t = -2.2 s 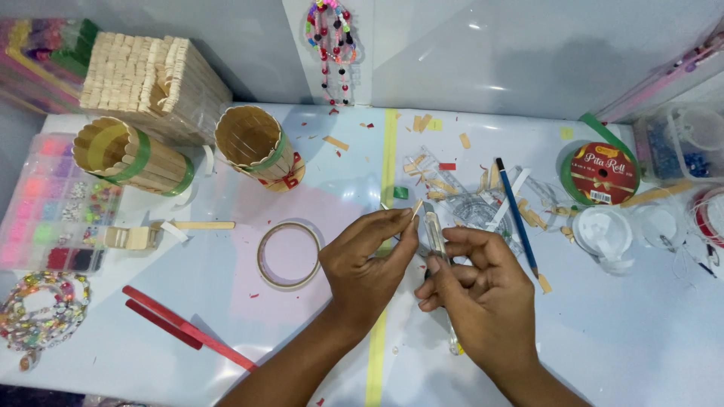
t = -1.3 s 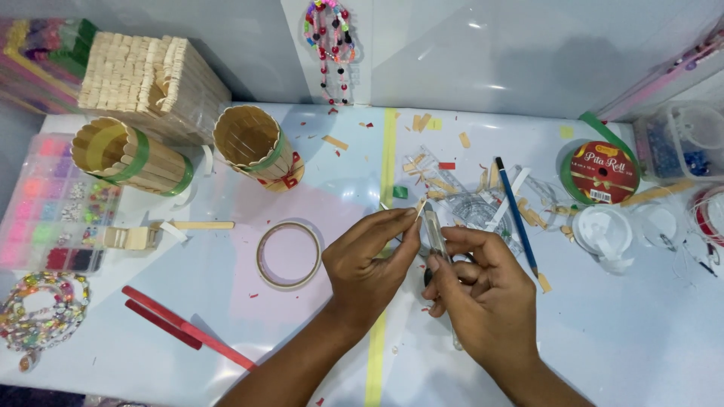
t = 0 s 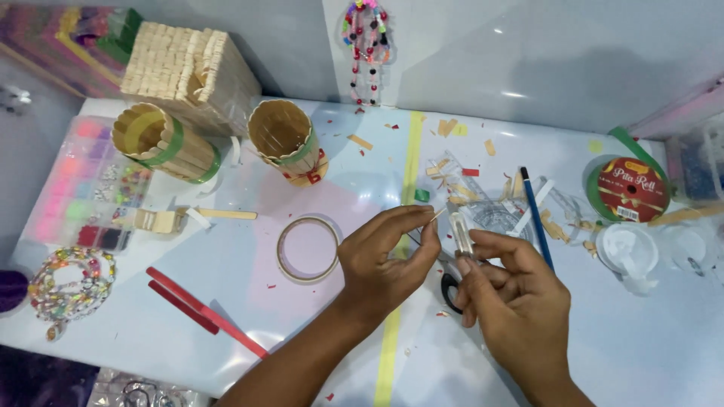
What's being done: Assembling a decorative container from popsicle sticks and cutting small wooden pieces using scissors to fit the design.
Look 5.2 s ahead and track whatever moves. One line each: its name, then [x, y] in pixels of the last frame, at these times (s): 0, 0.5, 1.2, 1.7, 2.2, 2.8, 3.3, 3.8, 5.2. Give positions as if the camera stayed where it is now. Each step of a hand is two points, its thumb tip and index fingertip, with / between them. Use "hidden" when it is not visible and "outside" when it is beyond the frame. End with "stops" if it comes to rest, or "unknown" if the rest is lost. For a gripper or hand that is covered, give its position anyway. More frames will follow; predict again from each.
small wooden popsicle stick piece: [438, 214] [429, 213] [456, 239] [452, 234] [452, 236] [458, 236] [463, 233] [459, 236] [453, 233]
clear and yellow utility knife: [468, 262] [490, 244] [499, 247] [496, 248] [497, 247] [500, 252] [497, 248] [495, 249] hidden
left hand: [429, 218]/[430, 215] [426, 215]/[422, 216] [452, 239]/[453, 225] [447, 234]/[447, 220] [448, 236]/[448, 222] [456, 237]/[453, 221] [461, 240]/[462, 229] [451, 234]/[458, 231] [450, 230]/[458, 230]
right hand: [464, 263]/[470, 238] [488, 244]/[483, 222] [468, 245]/[468, 244] [465, 256]/[465, 245] [469, 252]/[462, 242] [464, 250]/[463, 241] [467, 249]/[462, 247] [465, 247]/[460, 245] [488, 245]/[475, 210]

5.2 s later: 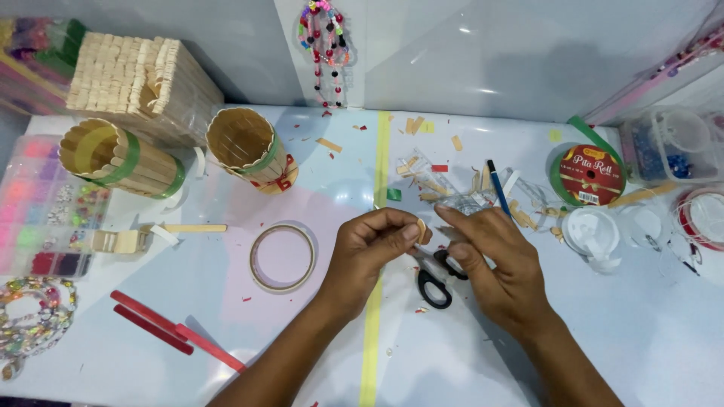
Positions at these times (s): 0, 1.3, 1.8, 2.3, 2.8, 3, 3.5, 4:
small wooden popsicle stick piece: [422, 231] [401, 209] [400, 209] [433, 238] [440, 235] [436, 235] [408, 217] [402, 214]
black-handled scissors: [423, 260] [424, 260] [445, 225] [480, 224] [487, 222] [488, 222] [443, 247] [430, 256]
left hand: [418, 227]/[427, 226] [398, 214]/[390, 185] [390, 211]/[393, 201] [410, 230]/[435, 246] [410, 230]/[421, 210] [425, 239]/[423, 228] [404, 222]/[410, 222] [396, 216]/[401, 223]
right hand: [455, 239]/[440, 207] [434, 289]/[427, 251] [451, 258]/[449, 228] [447, 245]/[463, 231] [452, 240]/[470, 225] [448, 240]/[471, 227] [419, 279]/[422, 248] [412, 291]/[403, 259]

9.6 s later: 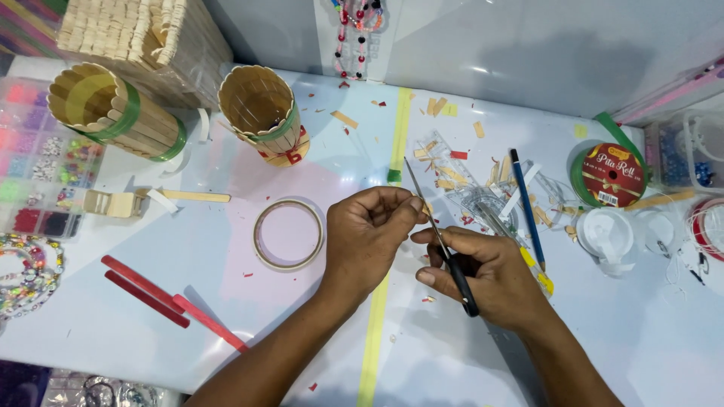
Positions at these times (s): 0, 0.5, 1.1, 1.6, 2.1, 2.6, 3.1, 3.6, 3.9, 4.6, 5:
small wooden popsicle stick piece: [425, 209] [425, 208] [425, 207] [414, 193] [456, 220] [472, 227] [450, 227] [459, 233] [461, 235] [441, 214] [446, 218]
black-handled scissors: [441, 242] [441, 241] [439, 242] [458, 258] [524, 219] [515, 250] [519, 234] [515, 218] [517, 219] [466, 253] [464, 254]
left hand: [415, 203]/[420, 204] [415, 203]/[419, 205] [414, 203]/[417, 203] [408, 189]/[407, 194] [450, 222]/[445, 219] [451, 225]/[450, 233] [439, 224]/[440, 227] [450, 233]/[451, 229] [452, 237]/[454, 235] [430, 216]/[433, 216] [433, 217]/[436, 220]
right hand: [420, 275]/[415, 244] [419, 277]/[415, 242] [420, 282]/[417, 242] [451, 300]/[427, 263] [467, 244]/[491, 236] [471, 232]/[485, 244] [462, 244]/[485, 226] [470, 240]/[485, 224] [471, 239]/[484, 223] [447, 294]/[441, 261] [444, 297]/[435, 260]

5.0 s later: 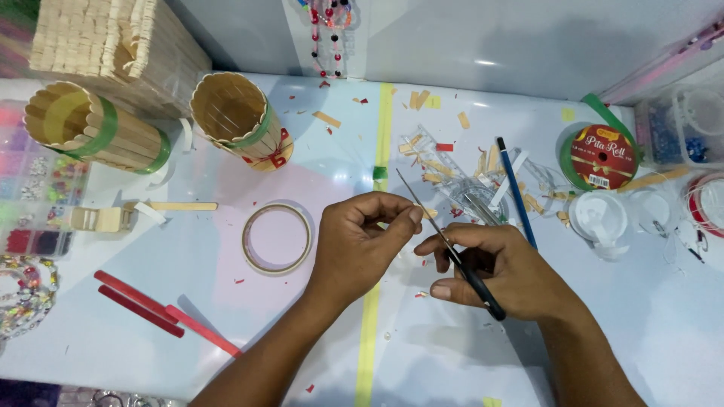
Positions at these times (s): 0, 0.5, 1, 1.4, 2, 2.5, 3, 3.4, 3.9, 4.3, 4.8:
small wooden popsicle stick piece: [428, 213] [428, 213] [426, 213] [424, 212] [424, 212] [424, 211] [421, 213] [420, 211] [393, 190] [403, 200] [399, 195]
black-handled scissors: [449, 248] [445, 245] [443, 245] [441, 244] [441, 243] [439, 241] [435, 241] [439, 248] [441, 238] [423, 256] [394, 270]
left hand: [414, 212]/[418, 215] [414, 212]/[417, 215] [414, 212]/[416, 215] [413, 211]/[416, 214] [410, 212]/[415, 216] [416, 215]/[421, 217] [412, 216]/[418, 219] [403, 213]/[408, 215] [383, 193]/[386, 198] [393, 204]/[394, 205] [388, 198]/[392, 198]
right hand: [431, 292]/[421, 256] [429, 289]/[419, 253] [427, 285]/[417, 251] [425, 284]/[417, 250] [422, 285]/[415, 244] [423, 282]/[414, 244] [419, 281]/[413, 246] [424, 290]/[419, 251] [424, 280]/[435, 241] [411, 278]/[426, 239] [470, 248]/[462, 222]

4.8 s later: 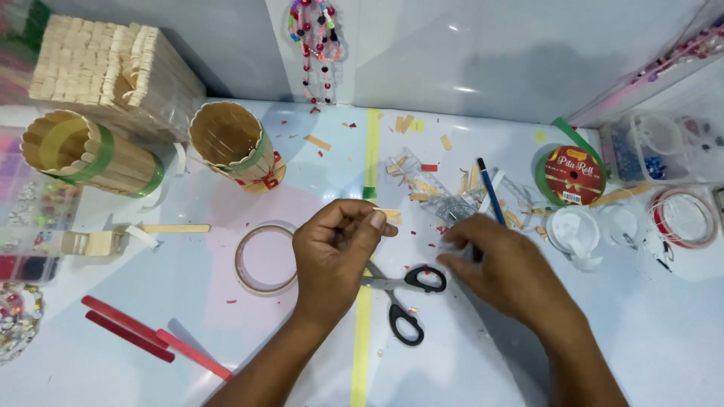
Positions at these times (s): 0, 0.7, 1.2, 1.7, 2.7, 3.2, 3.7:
small wooden popsicle stick piece: [388, 215] [396, 224] [408, 234] [411, 238] [416, 241] stops
clear and yellow utility knife: [465, 238] [458, 244] [451, 249] [449, 254] [448, 258] stops
left hand: [378, 217]/[382, 217] [388, 224]/[394, 229] [399, 236]/[402, 237] [403, 238]/[409, 242] [409, 242]/[413, 238] stops
right hand: [456, 263]/[448, 238] [446, 255]/[451, 240] [446, 248]/[430, 230] [440, 255]/[431, 231] [436, 253]/[429, 230] [433, 251]/[424, 231] [431, 251]/[422, 229]

